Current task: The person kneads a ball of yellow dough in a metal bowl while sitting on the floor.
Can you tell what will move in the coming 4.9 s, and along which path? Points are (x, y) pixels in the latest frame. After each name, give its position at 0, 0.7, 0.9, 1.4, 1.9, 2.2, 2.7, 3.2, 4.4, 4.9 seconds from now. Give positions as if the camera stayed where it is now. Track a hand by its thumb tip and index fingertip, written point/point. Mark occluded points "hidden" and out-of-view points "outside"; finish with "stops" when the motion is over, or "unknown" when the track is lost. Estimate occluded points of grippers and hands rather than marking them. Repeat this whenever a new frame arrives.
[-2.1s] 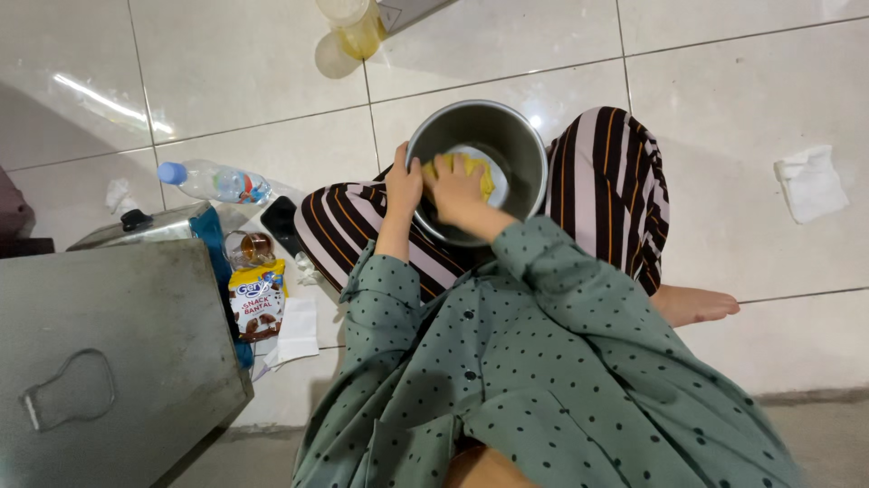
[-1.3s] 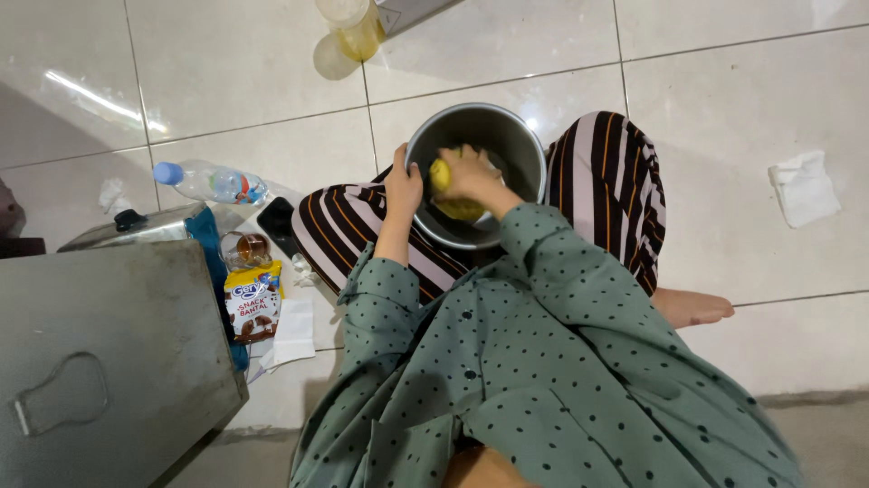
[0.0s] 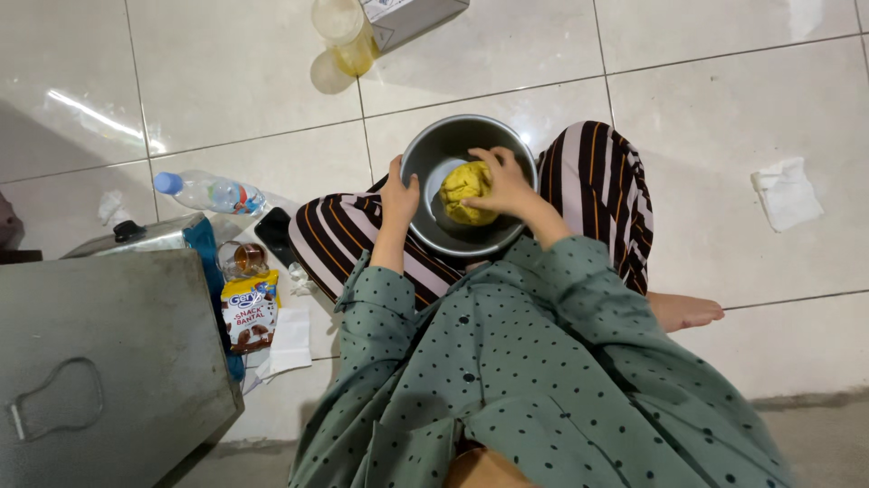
metal bowl: (470, 186) (471, 185) (470, 184) (465, 161) (466, 145) (464, 142) (465, 150) (464, 150) (473, 125) (479, 125)
yellow dough ball: (470, 192) (472, 184) (459, 186) (454, 164) (452, 138) (449, 150) (447, 157) (442, 157) (466, 137) (474, 143)
left hand: (415, 177)/(404, 155) (411, 179)/(405, 153) (407, 181)/(403, 154) (403, 156)/(399, 126) (405, 140)/(400, 111) (416, 141)/(398, 118) (403, 159)/(392, 132) (400, 155)/(390, 128) (420, 142)/(404, 114) (428, 141)/(410, 113)
right hand: (464, 206)/(472, 151) (455, 187)/(473, 153) (444, 199)/(448, 166) (442, 175)/(447, 144) (446, 179)/(441, 143) (434, 143)/(450, 119) (435, 169)/(442, 143) (429, 171)/(440, 133) (461, 146)/(461, 110) (474, 161)/(469, 132)

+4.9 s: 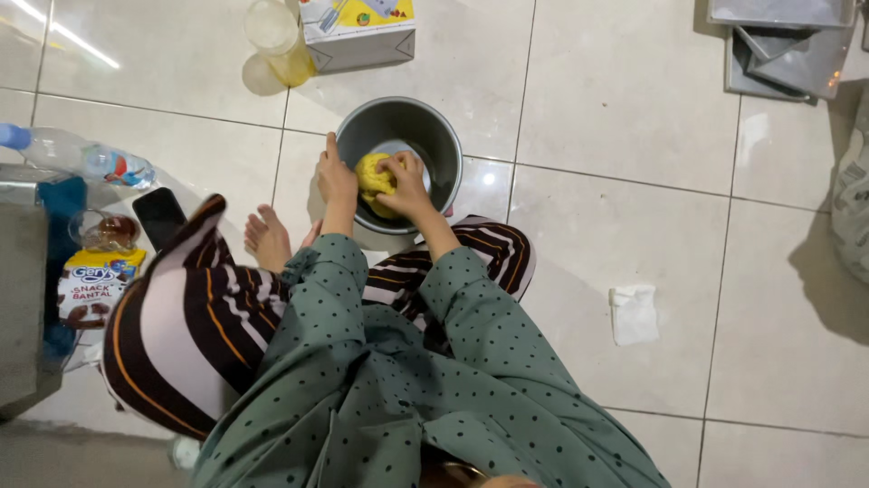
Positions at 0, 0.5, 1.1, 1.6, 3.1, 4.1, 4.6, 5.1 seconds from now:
metal bowl: (396, 165) (401, 168) (409, 173) (380, 204) (382, 219) stops
yellow dough ball: (382, 182) (388, 176) (391, 170) (368, 208) (382, 211) (374, 223) (357, 233) (375, 218)
left hand: (342, 165)/(329, 133) (346, 168)/(335, 137) (350, 176)/(340, 135) (322, 202)/(317, 165) (323, 212)/(316, 177) (322, 216)/(317, 179) (320, 216)/(316, 181) (321, 232)/(314, 190)
right hand: (379, 197)/(378, 170) (385, 197)/(379, 174) (387, 182)/(401, 141) (371, 218)/(380, 180) (376, 221)/(389, 200) (363, 241)/(390, 212) (342, 248)/(350, 208) (369, 249)/(374, 217)

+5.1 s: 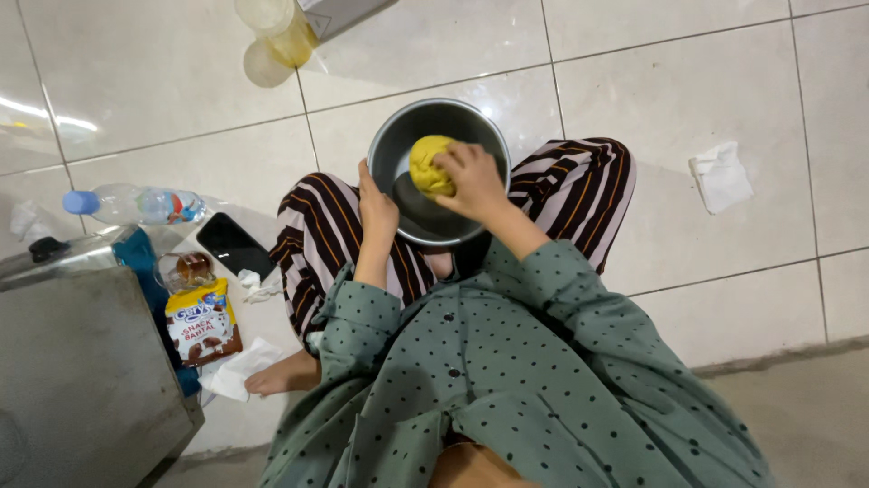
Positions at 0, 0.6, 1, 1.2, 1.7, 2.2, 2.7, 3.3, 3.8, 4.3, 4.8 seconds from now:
yellow dough ball: (434, 165) (424, 186) (427, 187) (434, 167) (439, 182) (437, 179) (433, 189) (435, 175) (428, 182) (433, 179) (442, 188)
left hand: (382, 201)/(361, 161) (378, 195)/(367, 150) (381, 199)/(363, 155) (381, 198)/(363, 153) (383, 195)/(365, 155) (380, 178)/(371, 145) (376, 182)/(366, 144) (373, 181)/(363, 147) (367, 186)/(358, 151) (378, 192)/(368, 155) (377, 194)/(367, 159)
right hand: (438, 200)/(434, 163) (429, 219)/(420, 165) (441, 208)/(424, 165) (439, 187)/(425, 161) (428, 187)/(428, 142) (426, 185)/(434, 151) (432, 209)/(429, 174) (431, 197)/(429, 162) (429, 202)/(421, 172) (412, 177)/(422, 149) (421, 195)/(421, 151)

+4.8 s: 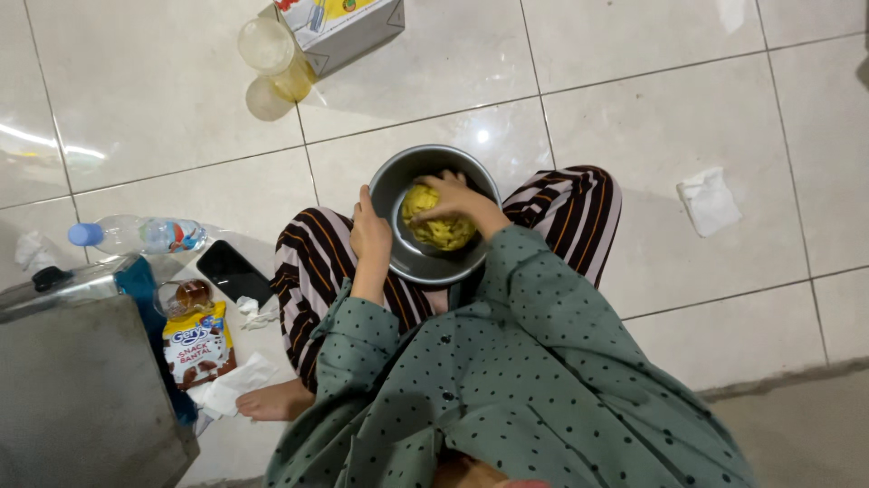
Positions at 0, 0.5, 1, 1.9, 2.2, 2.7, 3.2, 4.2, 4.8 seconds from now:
yellow dough ball: (436, 216) (420, 216) (426, 210) (425, 211) (428, 221) (426, 238) (431, 218) (418, 211) (412, 219)
left hand: (373, 221)/(364, 188) (373, 223)/(364, 188) (441, 202)/(428, 180) (454, 197)/(447, 180) (454, 221)/(449, 197) (400, 208)/(395, 189) (396, 196)/(397, 198) (376, 210)/(372, 189) (374, 206)/(368, 185)
right hand: (415, 223)/(416, 180) (432, 236)/(411, 204) (459, 227)/(447, 212) (472, 219)/(462, 208) (476, 217)/(466, 207) (416, 261)/(411, 214) (437, 248)/(436, 202) (420, 242)/(410, 194) (424, 250)/(407, 216)

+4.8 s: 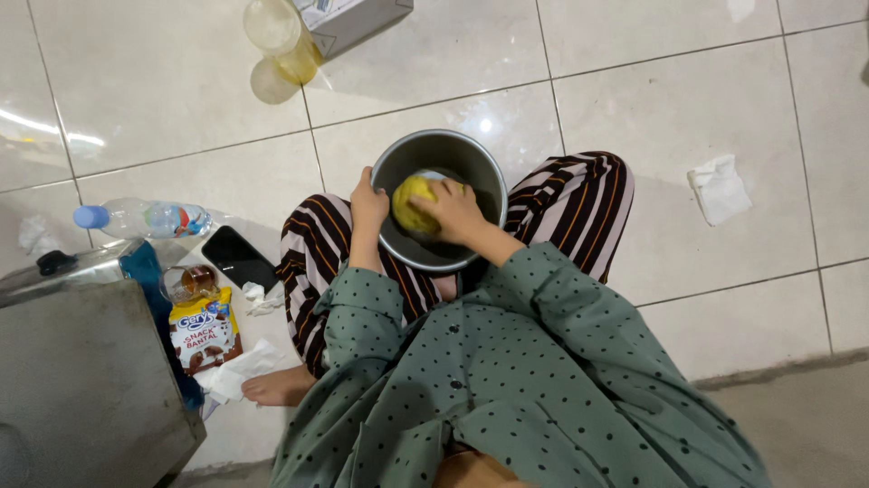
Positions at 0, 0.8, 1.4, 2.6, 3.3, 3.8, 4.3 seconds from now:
yellow dough ball: (420, 203) (422, 213) (429, 190) (425, 195) (429, 205) (429, 193) (435, 194)
right hand: (431, 236)/(415, 201) (431, 242)/(415, 203) (437, 219)/(440, 164) (401, 232)/(387, 191) (409, 227)/(421, 194) (429, 217)/(431, 178) (388, 190)/(396, 177)

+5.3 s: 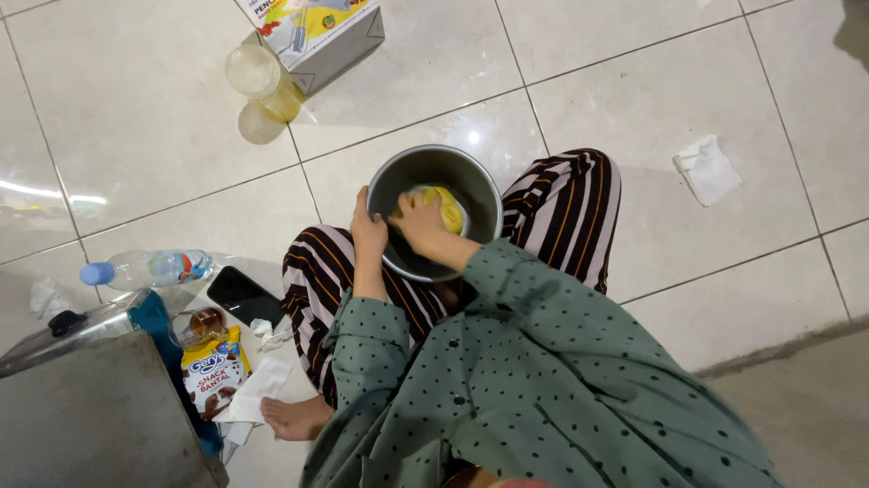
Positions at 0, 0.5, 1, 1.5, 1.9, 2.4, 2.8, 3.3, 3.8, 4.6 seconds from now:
yellow dough ball: (434, 213) (422, 206) (430, 213) (423, 214) (421, 215) (418, 219) (418, 210) (422, 202) (436, 227) (434, 224)
left hand: (375, 215)/(366, 186) (375, 216)/(364, 184) (448, 196)/(437, 177) (447, 216)/(442, 195) (445, 204)/(422, 181) (446, 229)/(442, 199) (425, 215)/(422, 187) (419, 178)/(414, 163) (462, 245)/(464, 214) (450, 229)/(434, 196)
right hand: (410, 239)/(393, 220) (426, 228)/(422, 198) (486, 170)/(483, 155) (476, 184)/(472, 163) stops

